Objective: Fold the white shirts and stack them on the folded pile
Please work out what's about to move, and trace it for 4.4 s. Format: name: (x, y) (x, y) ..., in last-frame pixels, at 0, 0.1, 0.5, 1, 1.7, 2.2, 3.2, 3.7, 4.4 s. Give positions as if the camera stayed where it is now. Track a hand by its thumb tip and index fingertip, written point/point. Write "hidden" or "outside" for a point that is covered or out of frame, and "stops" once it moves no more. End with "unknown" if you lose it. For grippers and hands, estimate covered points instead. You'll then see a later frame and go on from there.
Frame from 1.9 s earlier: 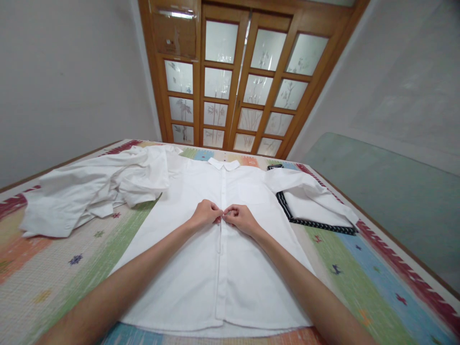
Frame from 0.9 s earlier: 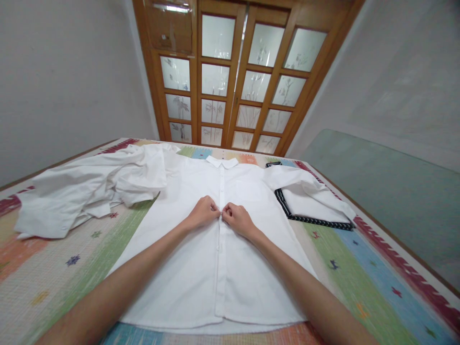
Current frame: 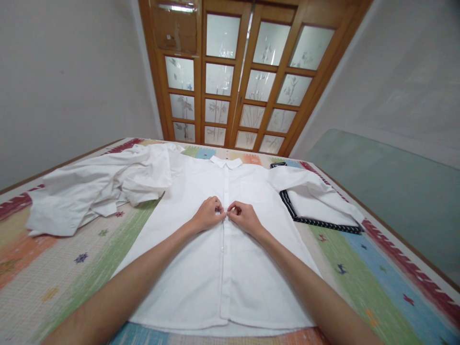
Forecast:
left hand: (223, 214)/(223, 216) (223, 214)/(223, 216) (222, 213)/(224, 215) (220, 213)/(224, 219) (216, 215)/(226, 216) (220, 219)/(228, 213) (185, 220)/(190, 215) (219, 258)/(219, 255) (221, 250)/(225, 254)
right hand: (229, 214)/(227, 214) (229, 213)/(227, 213) (228, 215)/(225, 215) (229, 214)/(229, 216) (230, 216)/(227, 214) (227, 217)/(224, 213) (237, 259)/(244, 268) (231, 251)/(233, 255) (237, 253)/(233, 254)

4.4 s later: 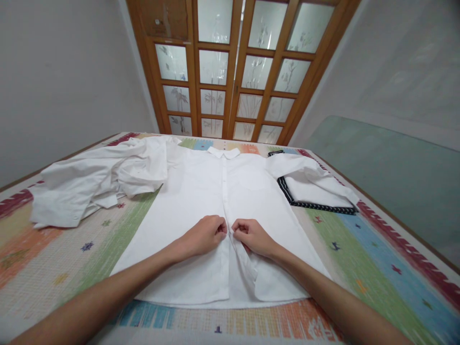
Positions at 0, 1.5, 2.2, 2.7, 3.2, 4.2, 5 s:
right hand: (237, 236)/(233, 237) (231, 233)/(227, 236) (234, 240)/(224, 237) stops

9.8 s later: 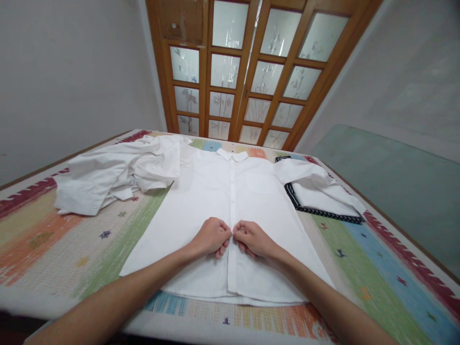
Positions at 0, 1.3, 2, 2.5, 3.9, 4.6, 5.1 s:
left hand: (229, 238)/(230, 240) (229, 237)/(230, 239) (224, 233)/(227, 236) (223, 238)/(228, 223) (230, 223)/(232, 209) (228, 217)/(233, 203) (223, 210)/(229, 200)
right hand: (234, 235)/(234, 238) (236, 238)/(234, 238) (232, 237)/(231, 237) (236, 264)/(233, 267) (229, 298)/(238, 296) (222, 229)/(222, 234) (225, 177)/(228, 170)

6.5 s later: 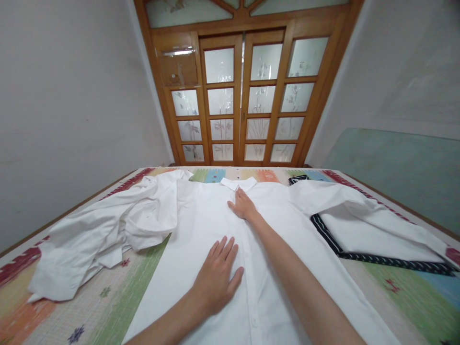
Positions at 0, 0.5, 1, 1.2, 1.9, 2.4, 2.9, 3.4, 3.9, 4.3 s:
left hand: (242, 271)/(241, 246) (242, 270)/(240, 247) (242, 270)/(240, 247) (242, 271)/(241, 247) (241, 271)/(240, 247) (242, 271)/(241, 248) (242, 271)/(240, 248) (243, 270)/(241, 246) (242, 270)/(240, 247) (200, 249)/(206, 230)
right hand: (229, 202)/(237, 191) (231, 199)/(235, 193) (230, 196)/(236, 192) (229, 195)/(235, 192) (230, 193)/(234, 194) (230, 196)/(235, 193) (231, 200)/(236, 191) (229, 205)/(235, 193) (243, 207)/(243, 197) (243, 207)/(242, 197)

